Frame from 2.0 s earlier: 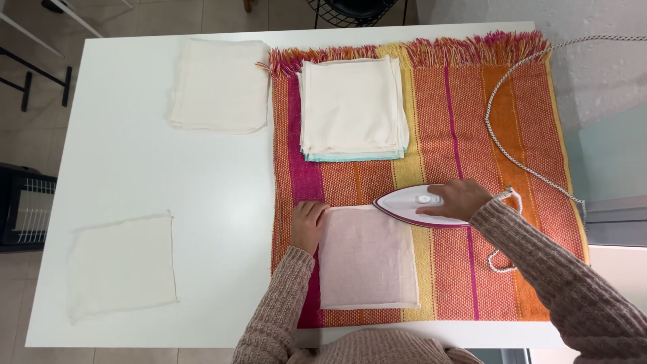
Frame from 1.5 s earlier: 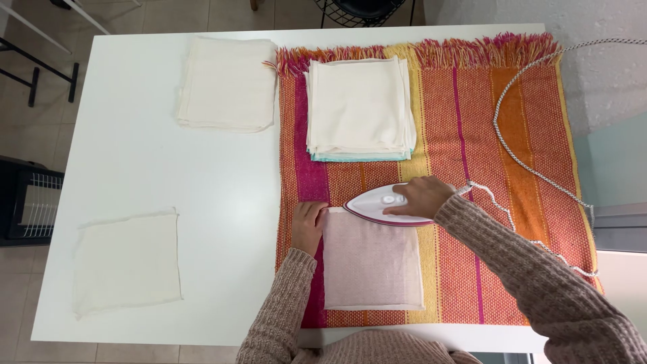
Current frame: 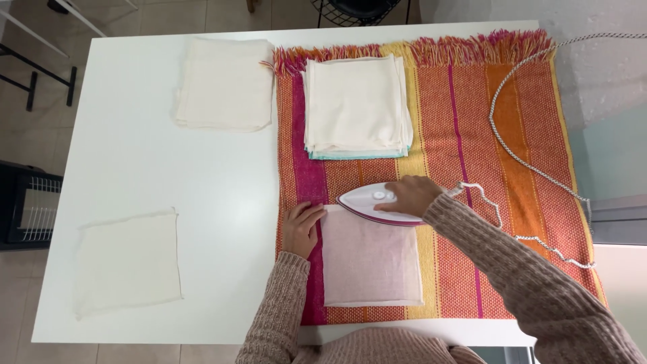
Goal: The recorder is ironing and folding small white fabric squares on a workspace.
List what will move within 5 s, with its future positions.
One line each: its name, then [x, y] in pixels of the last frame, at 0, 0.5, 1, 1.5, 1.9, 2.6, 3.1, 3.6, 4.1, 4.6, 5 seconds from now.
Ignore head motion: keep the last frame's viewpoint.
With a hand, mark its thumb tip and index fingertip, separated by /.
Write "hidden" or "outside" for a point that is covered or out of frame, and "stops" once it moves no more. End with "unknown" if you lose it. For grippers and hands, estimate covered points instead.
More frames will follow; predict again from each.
white and magenta iron: [390, 204] [432, 206] [456, 208] [467, 210] [468, 210] [467, 210] [480, 208] [488, 211] stops
left hand: [312, 220]/[326, 211] [312, 219]/[326, 211] [311, 220]/[326, 212] [310, 219]/[325, 211] [313, 218]/[323, 211] [312, 219]/[322, 211] [337, 219]/[338, 213] [345, 219]/[346, 213] [344, 209]/[344, 207] [364, 212]/[360, 202] [383, 204]/[381, 200]
right hand: [375, 204]/[392, 192] [420, 207]/[434, 191] [446, 208]/[461, 195] [460, 206]/[475, 197] [459, 205]/[479, 190] [458, 206]/[478, 191] [469, 191]/[485, 178] [406, 214]/[408, 211] [408, 207]/[412, 205] [406, 202]/[407, 197] [405, 203]/[406, 196]

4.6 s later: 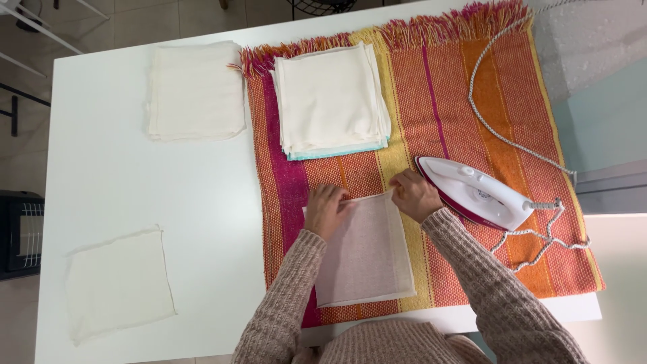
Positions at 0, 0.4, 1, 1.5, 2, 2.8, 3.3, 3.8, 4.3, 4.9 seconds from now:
white and magenta iron: [474, 192] [474, 192] [474, 192] [474, 192] [465, 188] [427, 190] [403, 188] [386, 188] [368, 190] [351, 194]
left hand: [351, 204]/[347, 194] [369, 194]/[367, 190] [371, 193]/[377, 192] [369, 192]/[381, 191] [370, 193]/[382, 190] [353, 193]/[360, 191] [334, 197]/[338, 195] [311, 200]/[316, 197] [302, 202]/[308, 199] [291, 208]/[299, 198]
right hand: [393, 190]/[393, 184] [392, 190]/[393, 184] [394, 188]/[393, 187] [395, 189]/[394, 189] [455, 180]/[471, 184] [425, 197]/[437, 181] [398, 195]/[411, 182] [380, 193]/[394, 177] [357, 197]/[374, 180] [338, 201]/[355, 183]

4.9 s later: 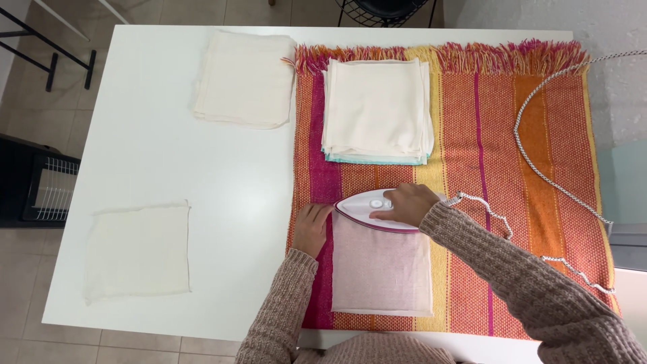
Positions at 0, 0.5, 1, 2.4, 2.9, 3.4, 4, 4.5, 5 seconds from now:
white and magenta iron: [386, 211] [453, 220] [526, 231] hidden [535, 248] stops
hemmed white fabric square: [381, 263] [381, 263] [382, 267] [381, 117] stops
unhemmed white fabric square: [245, 80] [245, 80] [245, 80] [245, 80] [238, 70] [230, 73] [365, 216] [410, 199] [394, 256]
left hand: [323, 215]/[334, 207] [331, 217]/[340, 209] [411, 220]/[403, 209] [296, 81]/[296, 70] [273, 103]/[272, 102] [239, 76]/[242, 71] [352, 213]/[350, 191] [343, 224]/[355, 223] [341, 301]/[353, 296]
right hand: [373, 217]/[391, 202] [439, 218]/[455, 208] [505, 215]/[537, 204] [423, 98]/[435, 82] [388, 201]/[391, 194] [385, 197]/[389, 183] [400, 175]/[403, 165] [480, 227]/[484, 220] [442, 311]/[440, 306]

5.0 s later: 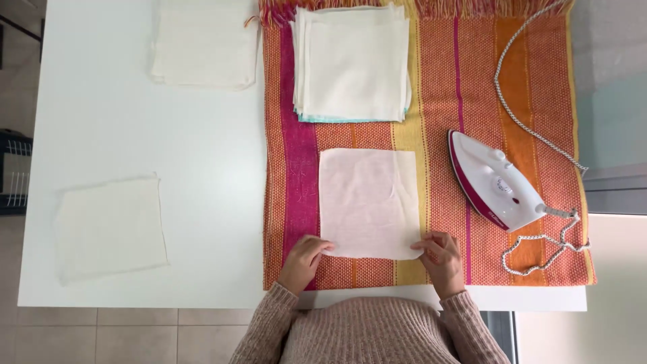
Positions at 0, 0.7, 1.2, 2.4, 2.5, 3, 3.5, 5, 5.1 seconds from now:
white and magenta iron: [493, 182] [491, 178] [458, 178] [362, 191] [363, 176] [369, 262] [390, 203] [406, 170] [408, 165]
left hand: [322, 250]/[332, 244] [333, 244]/[318, 231] [324, 245]/[312, 232] [280, 203]/[266, 187] [277, 200]/[264, 184] [284, 183]/[276, 165] [300, 190]/[292, 171] [298, 195]/[291, 176] [298, 195]/[291, 176]
right hand: [418, 251]/[415, 246] [489, 168]/[504, 169] [459, 177]/[470, 161] [354, 197]/[370, 182] [351, 172]/[368, 164] [358, 281]/[369, 260] [383, 213]/[397, 203] [396, 169]/[415, 160] [396, 164]/[414, 155]

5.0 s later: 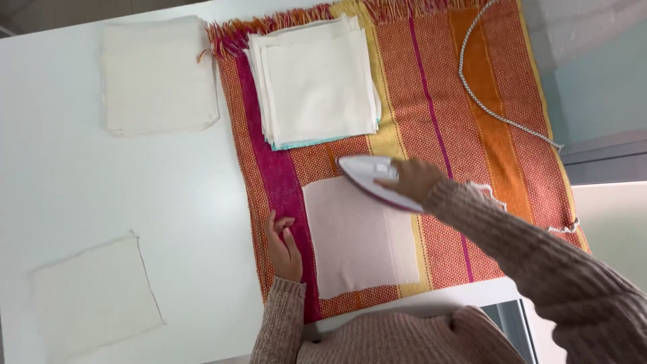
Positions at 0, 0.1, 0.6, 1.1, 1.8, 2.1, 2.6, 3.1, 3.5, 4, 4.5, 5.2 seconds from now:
white and magenta iron: [387, 184] [387, 179] [397, 270] [371, 213] [335, 201] [365, 290] [433, 189] [467, 180] stops
left hand: [284, 230]/[273, 212] [283, 231]/[273, 212] [286, 229]/[274, 213] [256, 231]/[253, 213] [237, 246]/[243, 221] [266, 229]/[267, 215] [317, 198]/[301, 182] [313, 195]/[307, 191] [301, 197]/[302, 192] [305, 198]/[305, 192] [295, 196]/[301, 192] [303, 213]/[306, 194]
right hand: [377, 182]/[394, 168] [376, 178]/[392, 164] [386, 287]/[403, 269] [365, 217]/[375, 208] [318, 205]/[335, 188] [349, 312]/[366, 295] [416, 180]/[436, 176] [350, 182]/[348, 162] [337, 191]/[342, 177] [392, 180]/[393, 171] [394, 174]/[393, 174] [394, 183]/[389, 180]

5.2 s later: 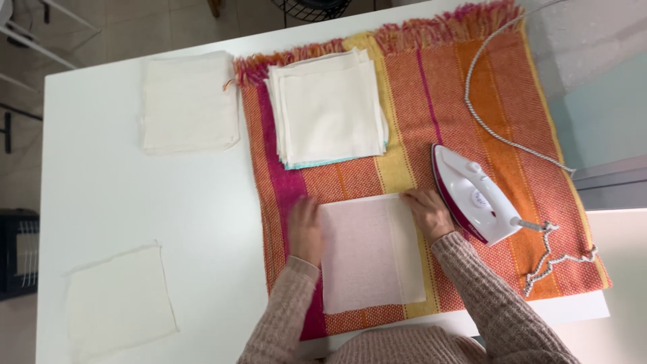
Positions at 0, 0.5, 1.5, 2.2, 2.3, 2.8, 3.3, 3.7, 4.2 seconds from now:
white and magenta iron: [473, 195] [472, 193] [436, 196] [400, 191] [397, 192] [364, 198] [337, 201] [336, 201] [373, 206]
left hand: [318, 225]/[322, 206] [406, 231]/[398, 200] [376, 216]/[379, 194] [316, 210]/[319, 207] [314, 210]/[319, 207] [307, 214]/[315, 209] [278, 231]/[278, 218] [280, 231]/[277, 216] [313, 215]/[313, 204]
right hand: [408, 201]/[403, 198] [447, 180]/[448, 170] [435, 202]/[449, 190] [398, 200]/[412, 187] [395, 202]/[409, 189] [357, 204]/[377, 194] [329, 209]/[347, 192] [327, 210]/[344, 194] [362, 206]/[382, 198]

